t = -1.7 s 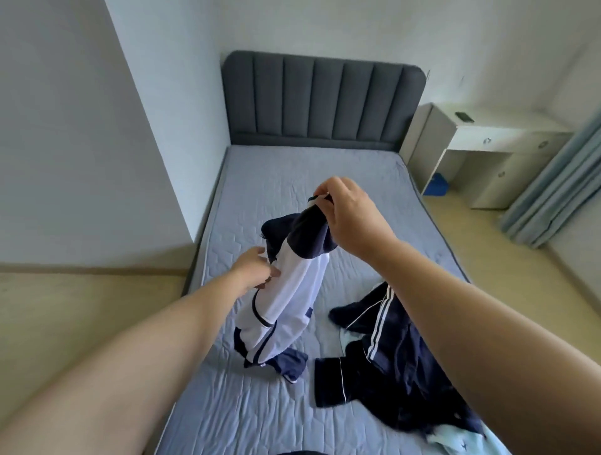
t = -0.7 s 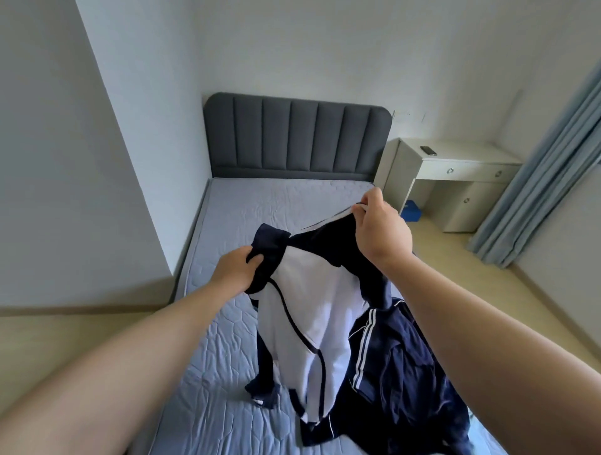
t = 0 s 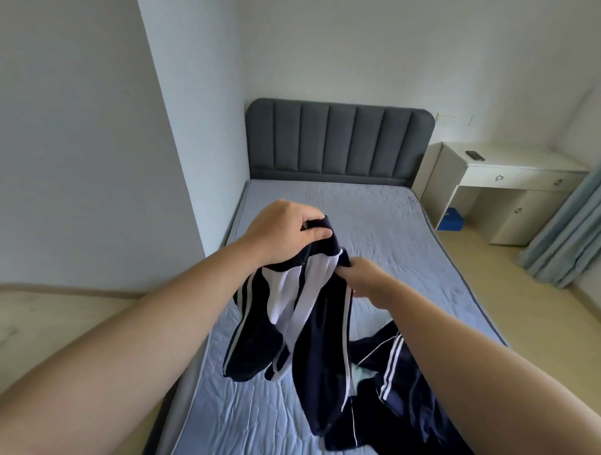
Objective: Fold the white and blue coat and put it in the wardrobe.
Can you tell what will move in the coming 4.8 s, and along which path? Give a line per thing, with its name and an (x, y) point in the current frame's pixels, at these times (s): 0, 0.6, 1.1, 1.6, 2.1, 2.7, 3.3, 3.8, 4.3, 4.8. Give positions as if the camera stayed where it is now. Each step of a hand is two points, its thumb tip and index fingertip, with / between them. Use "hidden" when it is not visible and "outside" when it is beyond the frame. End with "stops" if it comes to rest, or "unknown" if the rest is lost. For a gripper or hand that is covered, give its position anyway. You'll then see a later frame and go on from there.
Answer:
white and navy zip jacket: (296, 314) (306, 322) (307, 295) (293, 317) (275, 303) (272, 425) (270, 435) (271, 416) (272, 410) (276, 414)
left hand: (327, 230)/(324, 231) (242, 323)/(237, 290) (284, 310)/(286, 297) (240, 250)/(236, 248) (216, 252)/(217, 250) (221, 400)/(197, 415) (243, 372)/(237, 376) (256, 336)/(244, 344) (265, 353)/(270, 345) (283, 374)/(285, 363)
right hand: (333, 270)/(336, 281) (303, 236)/(309, 246) (342, 212)/(342, 221) (353, 276)/(376, 279) (350, 266)/(356, 267) (340, 404)/(353, 407) (312, 371)/(318, 375) (307, 344)/(313, 348) (281, 351)/(280, 346) (319, 366)/(324, 359)

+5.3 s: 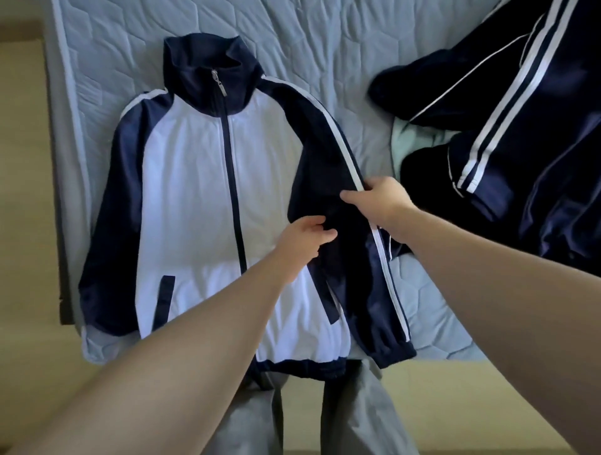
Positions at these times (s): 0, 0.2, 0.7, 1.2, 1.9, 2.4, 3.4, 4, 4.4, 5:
white and navy zip jacket: (237, 220) (239, 225) (226, 226) (225, 221) (234, 218) (236, 222) (264, 229) (256, 220) (257, 229) (234, 226)
left hand: (334, 232)/(327, 219) (316, 249)/(320, 247) (258, 274)/(273, 268) (210, 298)/(212, 287) (188, 265)/(179, 287) (174, 363)/(177, 347) (257, 160)/(259, 169) (259, 83)/(266, 89) (275, 185)/(258, 190) (216, 302)/(211, 296)
right hand: (342, 193)/(352, 202) (322, 192)/(324, 211) (279, 228)/(261, 220) (295, 196)/(301, 197) (326, 187)/(326, 188) (305, 232)/(319, 223) (342, 183)/(337, 192) unknown

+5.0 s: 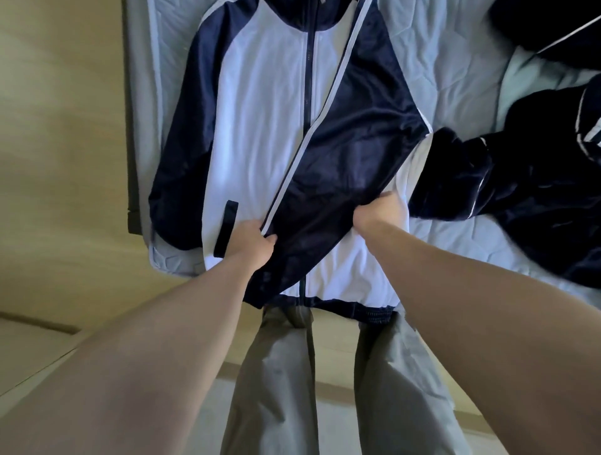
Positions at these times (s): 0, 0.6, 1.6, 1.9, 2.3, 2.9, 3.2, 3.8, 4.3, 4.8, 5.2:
white and navy zip jacket: (302, 159) (301, 154) (242, 152) (239, 132) (227, 123) (288, 142) (296, 151) (305, 156) (310, 158) stops
left hand: (273, 234)/(268, 228) (175, 204)/(154, 204) (70, 127)/(91, 128) outside/(12, 31) (19, 24)/(36, 9) (258, 245)/(273, 250) (215, 152)/(219, 167) (242, 151)/(217, 139) (293, 93)/(274, 65) (313, 215)/(304, 195) (336, 242)/(325, 224)
right hand: (364, 214)/(365, 209) (259, 203)/(260, 196) (184, 123)/(190, 144) (179, 102)/(188, 118) (168, 106)/(188, 117) (269, 147)/(287, 160) (304, 182)/(288, 176) (325, 176)/(339, 166) (346, 188)/(348, 175) (371, 258)/(375, 264) (365, 269)/(381, 245)

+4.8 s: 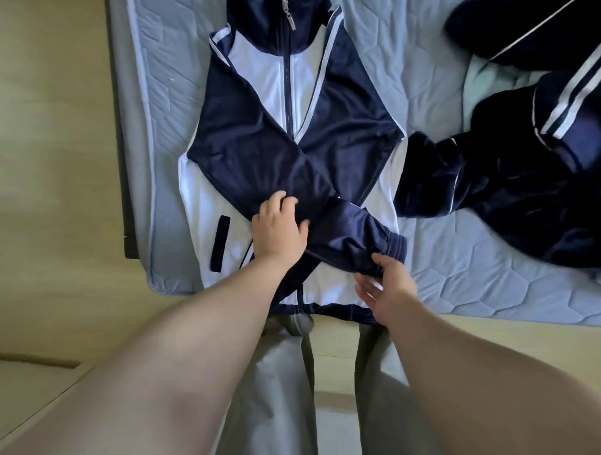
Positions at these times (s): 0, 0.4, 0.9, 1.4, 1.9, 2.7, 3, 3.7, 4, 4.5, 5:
white and navy zip jacket: (296, 164) (297, 168) (295, 165) (296, 166) (294, 152) (282, 157) (288, 176) (290, 187) (291, 179) (340, 189) (378, 187)
left hand: (304, 223)/(294, 205) (328, 246)/(316, 230) (244, 116)/(234, 115) (223, 38)/(207, 42) (205, 3)/(204, 7) (222, 158)/(223, 151) (230, 231)/(236, 226) (251, 262)/(270, 229) (274, 211)/(287, 201) (379, 118)/(379, 95) (437, 70)/(432, 80)
right hand: (363, 259)/(367, 265) (358, 270)/(371, 246) (351, 142)/(358, 135) (335, 24)/(349, 29) outside (331, 144)/(326, 137) (335, 226)/(333, 214) (312, 262)/(318, 241) (344, 215)/(358, 208) (348, 219)/(358, 227) (418, 206)/(426, 216)

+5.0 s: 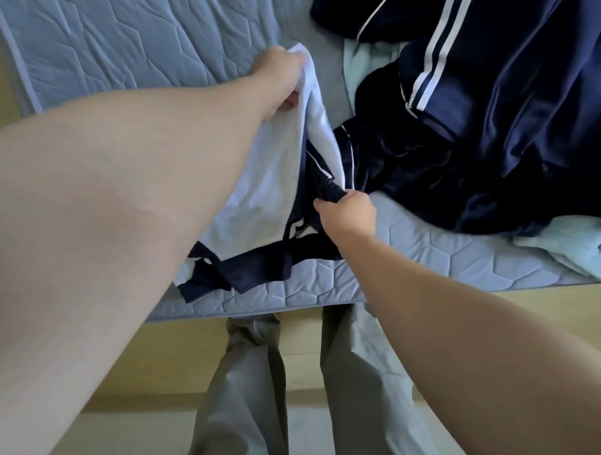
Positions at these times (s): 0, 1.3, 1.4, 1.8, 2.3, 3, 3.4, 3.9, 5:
white and navy zip jacket: (272, 188) (189, 209) (188, 210) (192, 209) (195, 209) (200, 209) (198, 208) (189, 208) (175, 171)
left hand: (298, 62)/(299, 73) (140, 197)/(140, 210) (152, 212)/(158, 221) (133, 194)/(141, 191) (114, 164)/(123, 181) (115, 146)/(132, 166) (171, 209)/(178, 215) (145, 239)/(148, 214) (152, 193)/(159, 195)
right hand: (317, 199)/(326, 207) (165, 270)/(176, 242) (181, 250)/(187, 228) (205, 206)/(197, 173) (165, 142)/(173, 119) (168, 105)/(208, 114) (190, 166)/(232, 179) (249, 202)/(242, 185) (186, 147)/(218, 160)

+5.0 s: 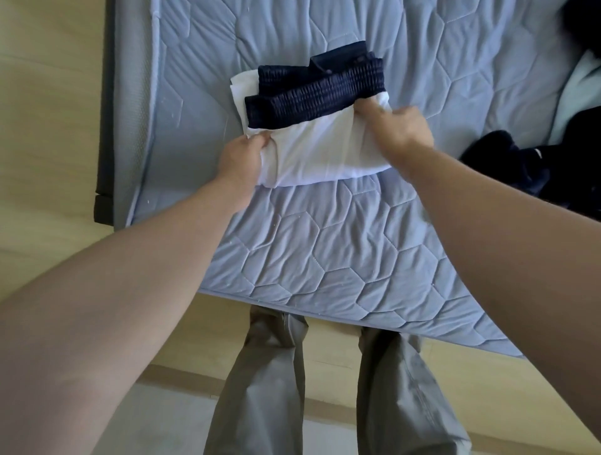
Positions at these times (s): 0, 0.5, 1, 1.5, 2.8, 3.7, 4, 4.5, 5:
left hand: (267, 136)/(272, 142) (268, 146)/(265, 122) unknown
right hand: (359, 99)/(369, 130) (353, 111)/(367, 100) unknown

